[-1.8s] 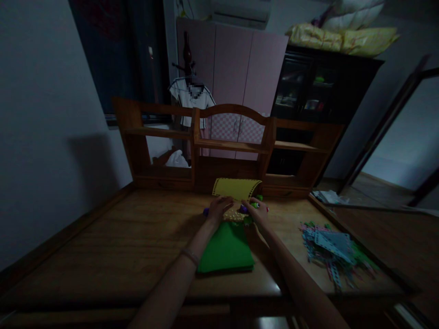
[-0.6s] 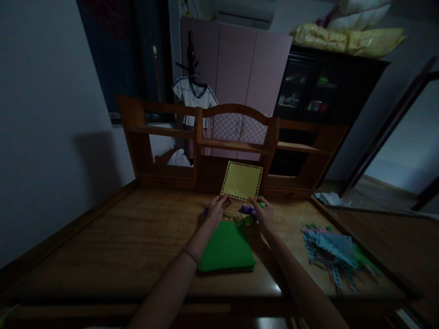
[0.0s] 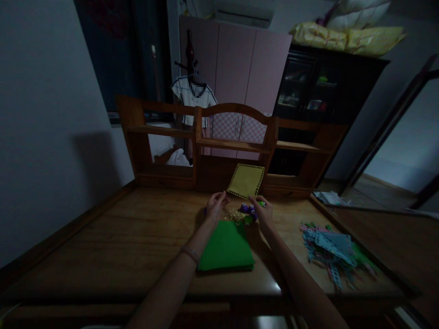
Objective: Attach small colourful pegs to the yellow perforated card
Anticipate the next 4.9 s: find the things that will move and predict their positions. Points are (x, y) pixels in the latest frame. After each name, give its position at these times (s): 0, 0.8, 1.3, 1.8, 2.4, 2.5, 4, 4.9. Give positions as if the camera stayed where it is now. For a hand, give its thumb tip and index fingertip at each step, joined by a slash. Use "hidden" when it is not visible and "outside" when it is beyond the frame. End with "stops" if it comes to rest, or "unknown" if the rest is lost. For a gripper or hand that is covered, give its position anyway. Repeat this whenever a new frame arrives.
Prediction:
yellow perforated card: (246, 181) (248, 195) (245, 190) (240, 185) (243, 186) stops
left hand: (225, 194)/(224, 194) (232, 195)/(238, 196) (227, 193)/(230, 191) (222, 192)/(224, 190) (228, 196)/(227, 192) stops
right hand: (252, 198)/(252, 200) (245, 202)/(245, 203) (241, 207)/(240, 205) (245, 202)/(244, 203) (249, 200)/(249, 198) (250, 199)/(250, 198) (253, 198)/(252, 197) unknown

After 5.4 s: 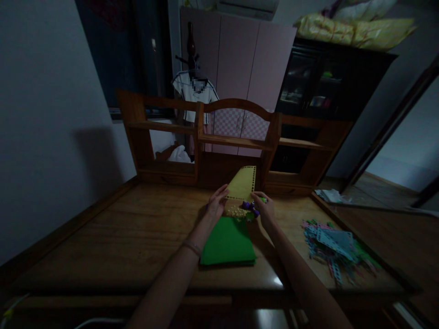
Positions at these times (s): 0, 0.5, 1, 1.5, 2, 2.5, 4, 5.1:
yellow perforated card: (242, 183) (248, 186) (249, 190) (248, 189) (246, 185) (245, 187) (248, 186) (252, 185)
left hand: (229, 193)/(227, 185) (234, 193)/(233, 188) (235, 194)/(235, 191) (233, 191)/(233, 190) (229, 190)/(231, 189) (228, 190)/(232, 190) (228, 191)/(227, 187) (237, 194)/(241, 195)
right hand: (254, 195)/(253, 195) (255, 194)/(254, 195) (258, 193)/(256, 194) (259, 193)/(258, 194) (258, 193)/(256, 194) (257, 194)/(256, 195) (259, 193)/(258, 195) (264, 193)/(264, 192)

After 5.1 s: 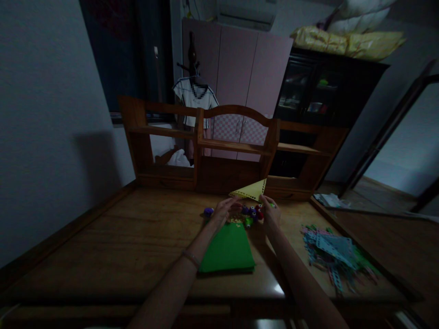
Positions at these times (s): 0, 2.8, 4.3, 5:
yellow perforated card: (251, 190) (223, 187) stops
right hand: (263, 198)/(263, 197) (275, 199)/(260, 203) (260, 196)/(250, 196) (260, 198)/(264, 195)

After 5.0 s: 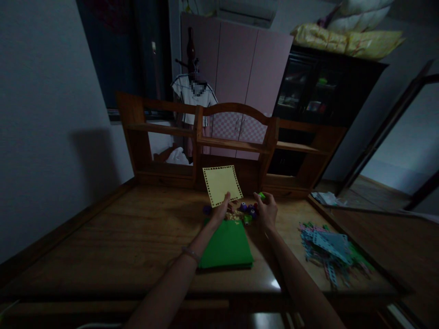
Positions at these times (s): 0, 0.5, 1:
right hand: (258, 196)/(262, 192) (250, 201)/(250, 198) (250, 203)/(251, 198)

